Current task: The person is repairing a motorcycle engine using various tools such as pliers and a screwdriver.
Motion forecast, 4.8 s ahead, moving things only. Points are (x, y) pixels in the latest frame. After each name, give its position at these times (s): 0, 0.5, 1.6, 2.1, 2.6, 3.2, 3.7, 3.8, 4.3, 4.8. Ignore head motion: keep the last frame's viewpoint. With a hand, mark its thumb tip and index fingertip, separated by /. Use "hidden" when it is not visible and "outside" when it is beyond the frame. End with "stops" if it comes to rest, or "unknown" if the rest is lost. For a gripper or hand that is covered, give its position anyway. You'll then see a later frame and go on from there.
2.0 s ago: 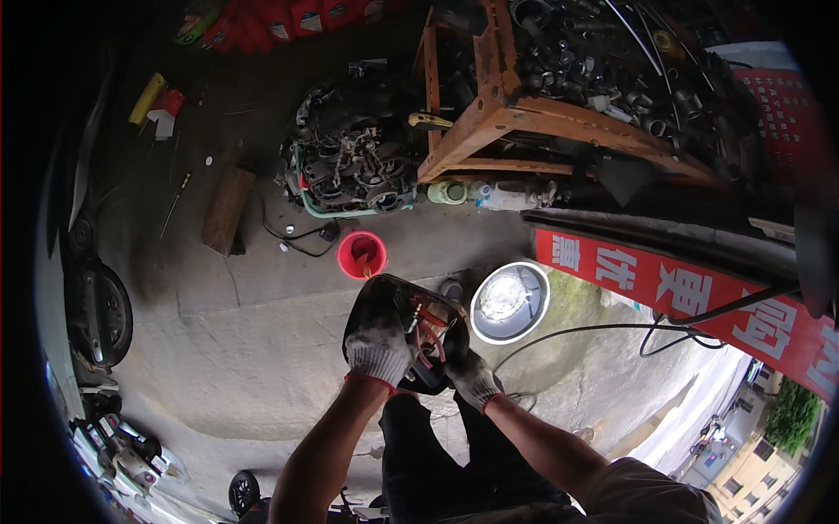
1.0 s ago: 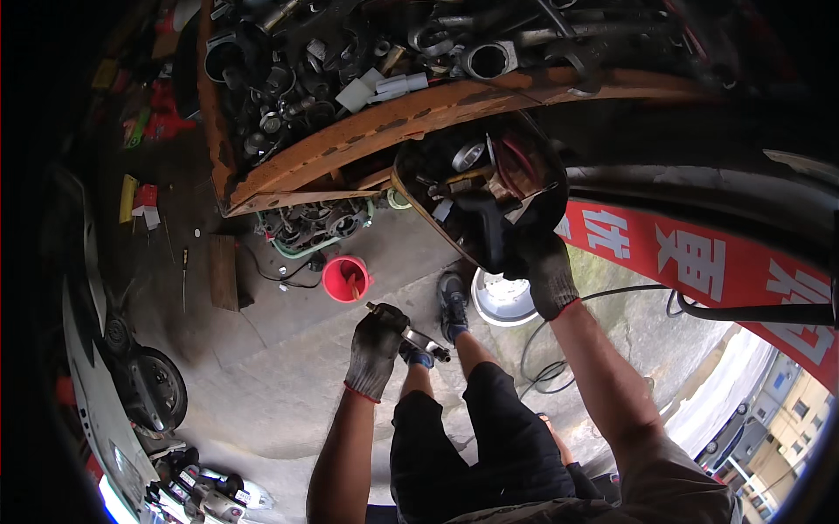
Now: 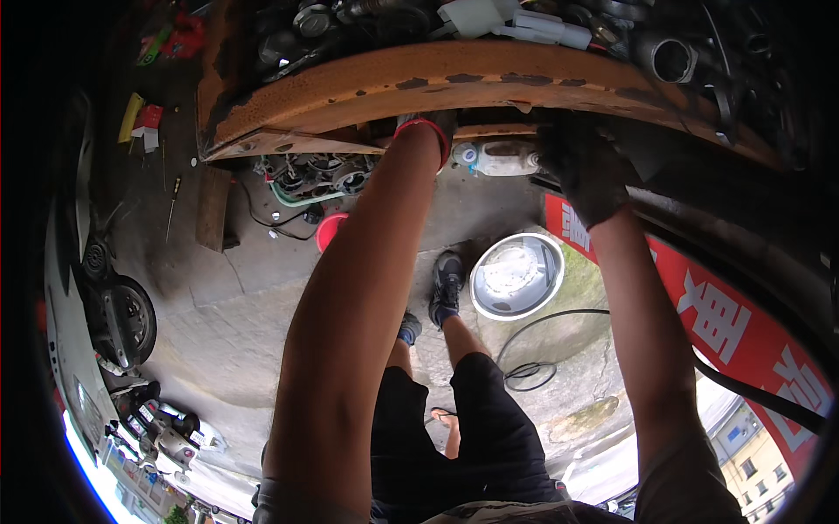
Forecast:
black hose with spray gun: (527, 364) (527, 364) (527, 364) (535, 380) (542, 404) (572, 445) (588, 448) (590, 456) (597, 463) (588, 472)
left hand: (448, 80)/(439, 72) (391, 308)/(395, 308) (445, 335)/(444, 333) (518, 334)/(510, 328) (513, 390)/(503, 390) (565, 464)/(565, 460) (553, 476)/(557, 470) (550, 477)/(555, 471) (560, 467)/(562, 454) (565, 494)/(581, 480)
right hand: (572, 119)/(560, 113) (508, 415)/(504, 416) (484, 426)/(482, 425) (501, 369)/(505, 369) (493, 413)/(496, 405) (493, 452)/(490, 450) (581, 435)/(578, 433) (596, 442)/(591, 440) (591, 493)/(594, 468) (566, 485)/(566, 477)

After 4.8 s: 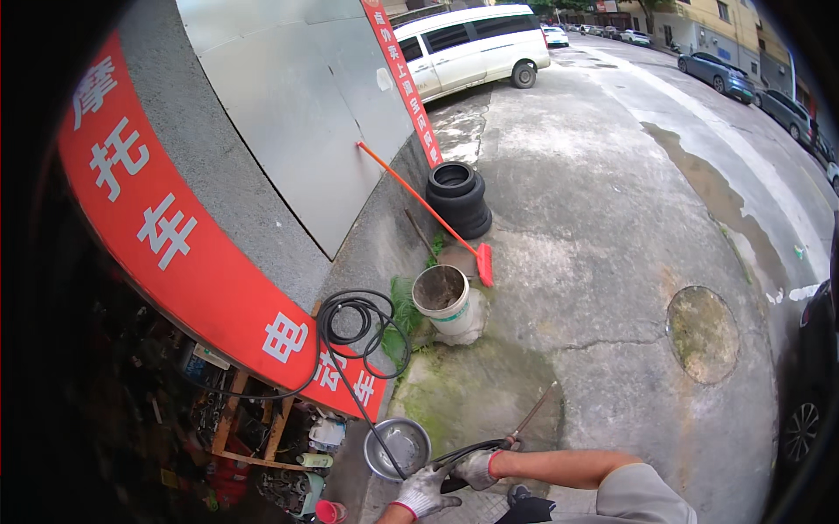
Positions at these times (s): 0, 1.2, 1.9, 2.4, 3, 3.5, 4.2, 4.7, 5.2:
black hose with spray gun: (461, 453) (368, 357) (355, 342) (362, 325) (362, 325) (362, 325) hidden hidden hidden
left hand: (458, 488)/(444, 466) (375, 499)/(374, 499) (383, 503)/(391, 508) (370, 508)/(375, 511) outside outside outside outside/(190, 521) (195, 523)/(196, 520)
right hand: (470, 481)/(459, 478) (383, 368)/(381, 357) (352, 318)/(331, 304) (297, 382)/(284, 378) (172, 338)/(169, 328) (207, 283)/(214, 275) (186, 415)/(184, 408) outside (227, 490)/(227, 489)

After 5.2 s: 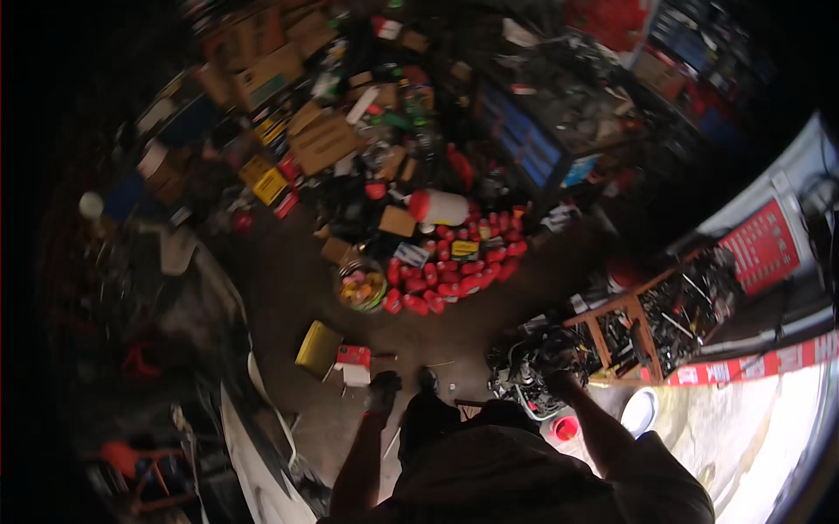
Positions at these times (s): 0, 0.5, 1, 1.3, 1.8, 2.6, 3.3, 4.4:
left hand: (395, 384)/(396, 376) (388, 344)/(388, 348) (428, 292)/(426, 299) (448, 269)/(447, 276) (475, 259)/(469, 274) (428, 373)/(430, 380) (441, 420)/(444, 418) outside
right hand: (547, 382)/(547, 381) (570, 364)/(566, 368) (569, 238)/(567, 246) (582, 189)/(582, 196) (556, 274)/(556, 274) (535, 240)/(536, 239) (414, 258)/(413, 258) (306, 363)/(308, 366)

